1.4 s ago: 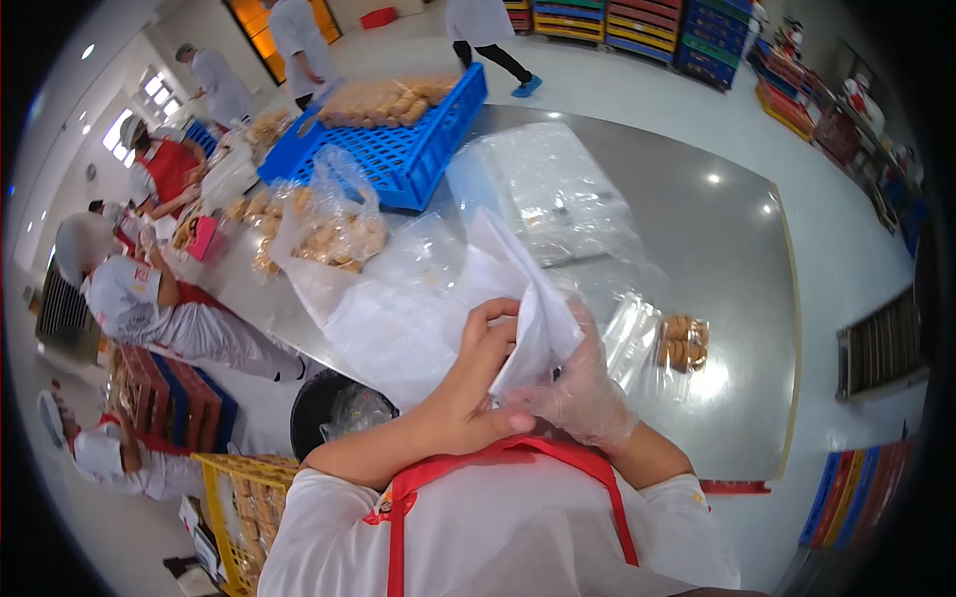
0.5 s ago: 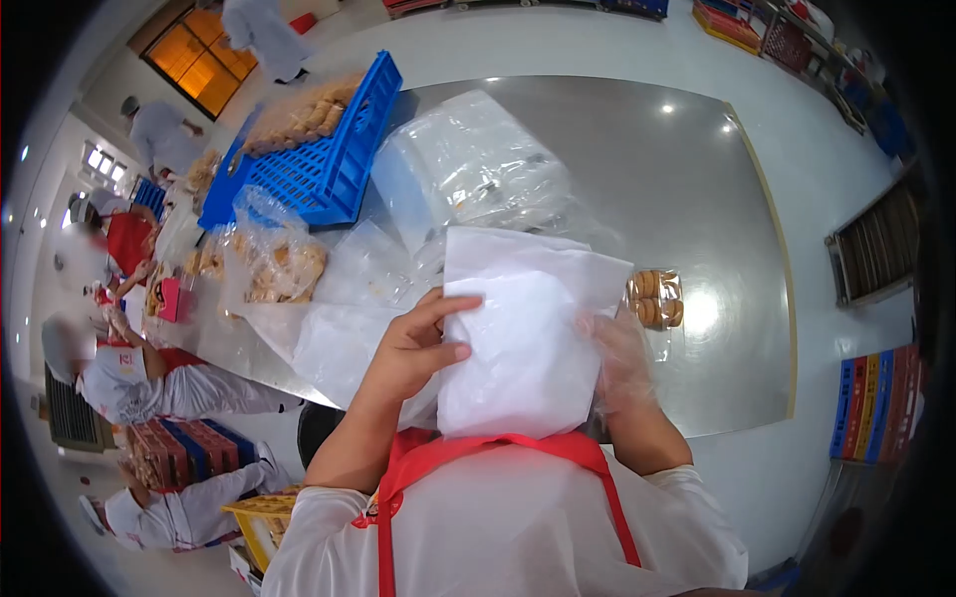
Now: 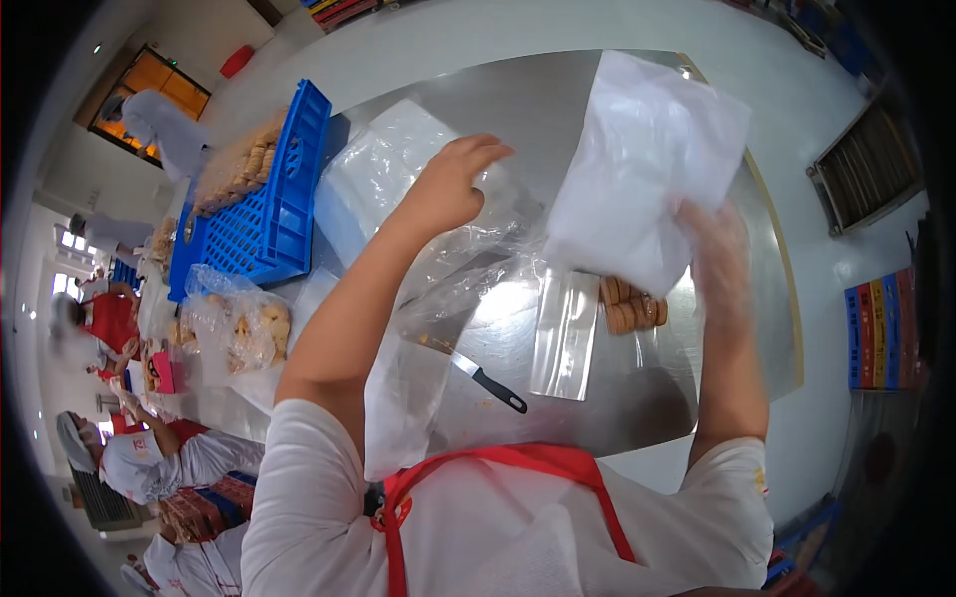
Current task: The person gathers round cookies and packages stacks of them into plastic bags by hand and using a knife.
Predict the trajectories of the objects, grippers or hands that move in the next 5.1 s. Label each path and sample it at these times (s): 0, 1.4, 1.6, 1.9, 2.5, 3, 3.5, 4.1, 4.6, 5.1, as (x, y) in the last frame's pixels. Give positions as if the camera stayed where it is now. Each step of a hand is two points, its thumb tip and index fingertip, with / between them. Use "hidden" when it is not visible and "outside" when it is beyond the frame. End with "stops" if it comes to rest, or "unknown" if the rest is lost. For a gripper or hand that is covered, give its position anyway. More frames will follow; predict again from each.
folded white sheet: (645, 167) (507, 153) stops
clear pack of round cookies: (633, 304) (633, 304) (633, 304) (627, 287) (444, 575) outside outside outside outside outside
left hand: (474, 185)/(509, 154) (340, 372)/(330, 351) (344, 411)/(338, 396) (382, 472)/(378, 462) (437, 578)/(413, 510) outside outside outside outside outside
right hand: (681, 199)/(674, 181) (653, 340)/(683, 313) (624, 364)/(650, 323) (649, 327)/(651, 316) (460, 578)/(442, 586) outside outside outside outside outside

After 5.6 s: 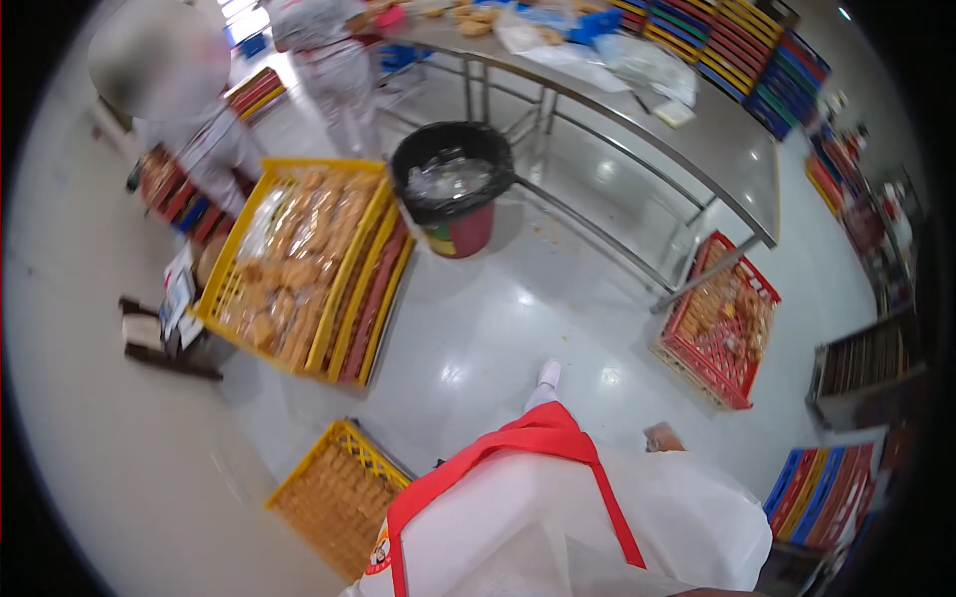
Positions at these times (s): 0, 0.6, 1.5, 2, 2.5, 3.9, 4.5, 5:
left hand: (415, 454)/(411, 457) (541, 244)/(534, 243) (607, 80)/(605, 65) (553, 63)/(538, 46) (565, 44)/(563, 31) outside outside outside
right hand: (649, 448)/(649, 445) (662, 257)/(660, 264) (681, 105)/(694, 108) (676, 108)/(689, 110) (676, 109)/(684, 111) stops

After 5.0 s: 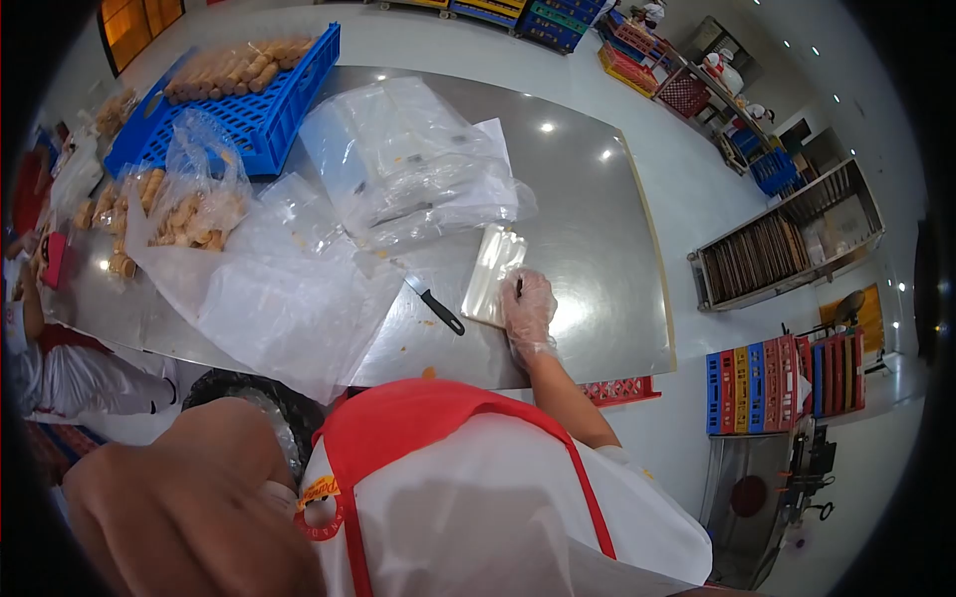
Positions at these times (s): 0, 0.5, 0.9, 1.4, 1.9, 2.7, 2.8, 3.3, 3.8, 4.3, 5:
cookie pack with yellow sticker: (122, 263) (122, 263) (122, 263) (122, 263) (122, 256) (158, 294) (193, 295) (295, 305) (298, 329) (334, 327) (226, 309)
right hand: (508, 284)/(515, 278) (511, 280)/(528, 264) (514, 274)/(531, 262) (528, 297)/(537, 300) (523, 306)/(523, 312) (368, 266)/(373, 235) (274, 267)/(280, 235) (315, 265)/(286, 265) (368, 302)/(348, 301) (444, 325)/(443, 310) (438, 330)/(433, 317)

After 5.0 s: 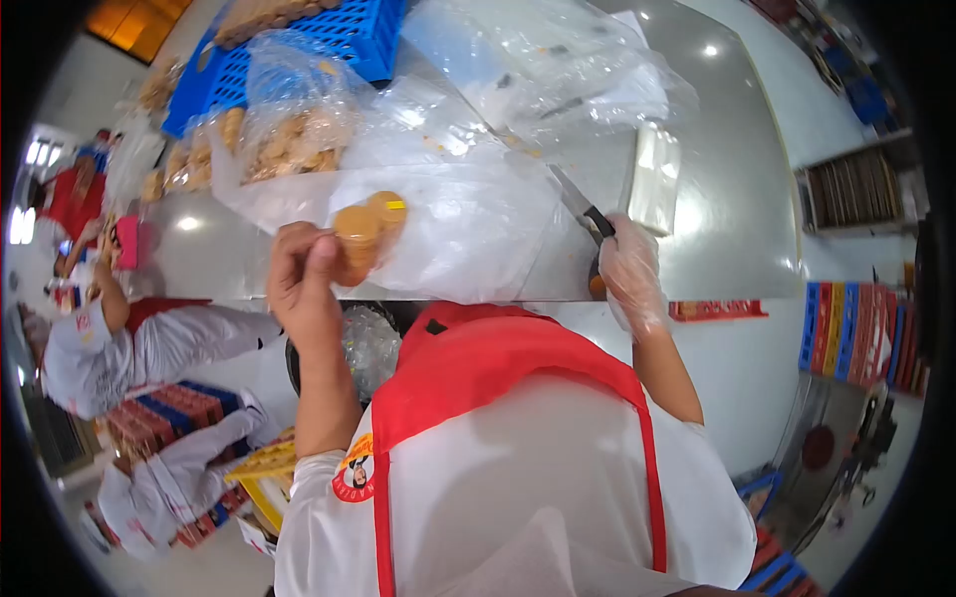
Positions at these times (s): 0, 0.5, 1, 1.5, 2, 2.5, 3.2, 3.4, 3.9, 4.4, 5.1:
cookie pack with yellow sticker: (367, 236) (509, 227) (531, 216) (542, 220) (537, 218) (542, 221) (564, 229) (546, 227) (563, 238) (569, 234) (551, 234)
black-handled knife: (584, 207) (528, 202) (505, 220) (507, 223) (504, 230) (500, 219) (510, 207) (521, 228) (520, 220) (523, 213) (528, 242)
left hand: (326, 242)/(326, 242) (479, 194)/(475, 197) (484, 202)/(480, 206) (490, 202)/(486, 200) (481, 201)/(479, 200) (493, 205)/(490, 204) (517, 217)/(507, 206) (494, 209)/(487, 200) (519, 211)/(508, 199) (529, 227)/(507, 214) (497, 218)/(493, 213)
right hand: (617, 238)/(609, 223) (578, 267)/(554, 240) (561, 270)/(533, 225) (561, 278)/(530, 226) (557, 275)/(523, 238) (557, 275)/(524, 227) (573, 255)/(536, 213) (585, 270)/(546, 228) (585, 261)/(547, 221) (586, 260)/(546, 219) (584, 279)/(546, 240)

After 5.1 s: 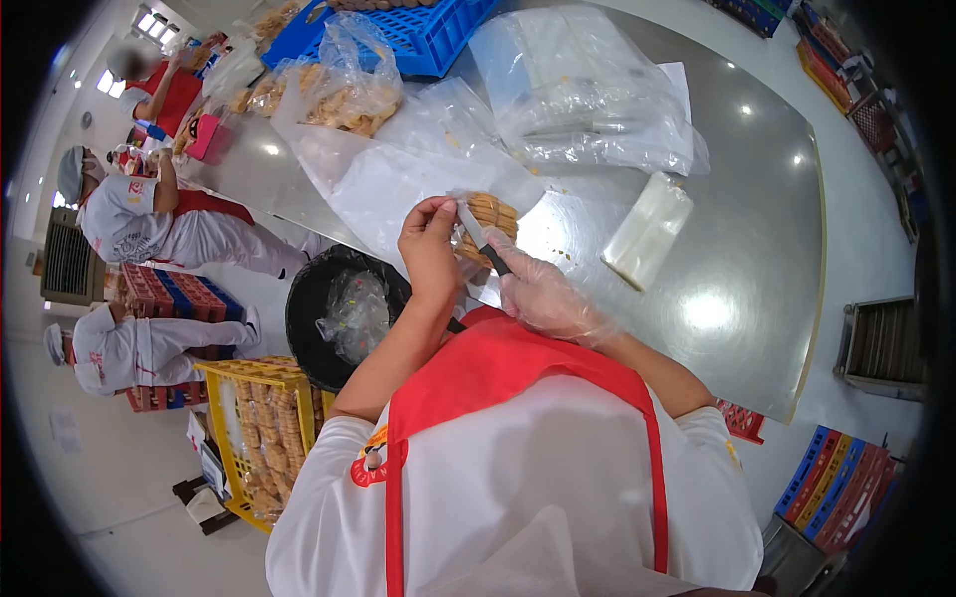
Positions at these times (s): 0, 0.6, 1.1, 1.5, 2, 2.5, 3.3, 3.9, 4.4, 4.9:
cookie pack with yellow sticker: (487, 228) (491, 226) (507, 239) (493, 233) (477, 236) (476, 222) (483, 203) (493, 209) (492, 216) (501, 219)
left hand: (451, 204)/(451, 199) (454, 203)/(454, 200) (473, 205)/(473, 201) (470, 219)/(444, 191) (445, 212)/(446, 203) (438, 203)/(441, 192) (449, 198)/(457, 187) (456, 197)/(464, 188) (449, 193)/(458, 187) (459, 194)/(464, 188)

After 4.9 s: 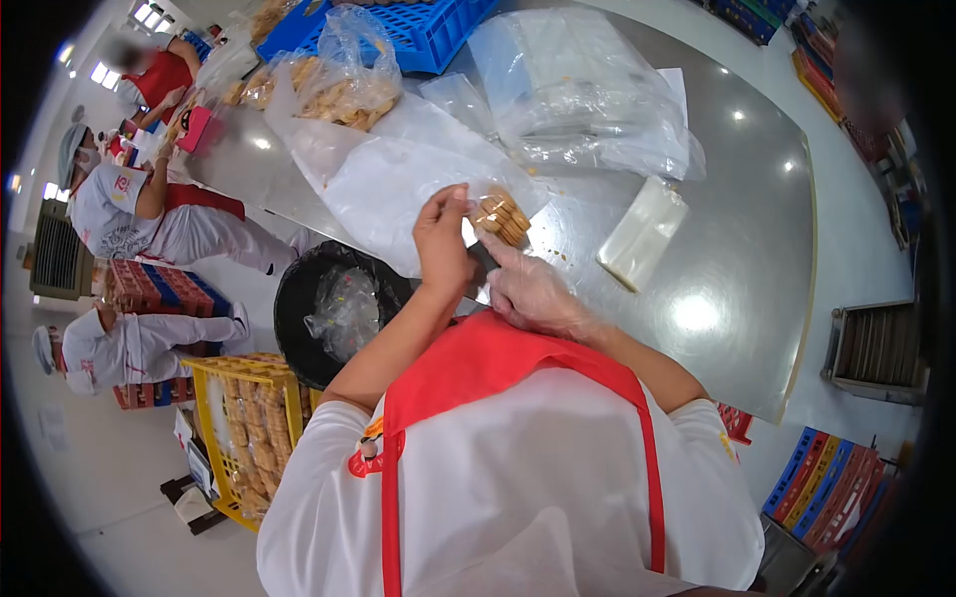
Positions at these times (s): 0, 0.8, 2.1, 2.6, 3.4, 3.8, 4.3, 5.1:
cookie pack with yellow sticker: (499, 218) (455, 234) (231, 409) (217, 391) (209, 351) (204, 349) (200, 339) (243, 356)
black-handled knife: (476, 248) (533, 184) hidden hidden hidden hidden hidden hidden
left hand: (458, 192)/(463, 186) (410, 198)/(422, 197) (212, 392)/(218, 390) (199, 388)/(202, 387) (196, 372)/(190, 346) (216, 359)/(206, 328) (221, 354)/(195, 329) (238, 316)/(267, 318)
right hand: (495, 281)/(475, 238) (567, 216)/(563, 201) (217, 394)/(214, 392) (213, 387)/(211, 388) (196, 340)/(203, 340) (177, 332)/(181, 333) (210, 330)/(198, 330) (211, 329)/(214, 323)

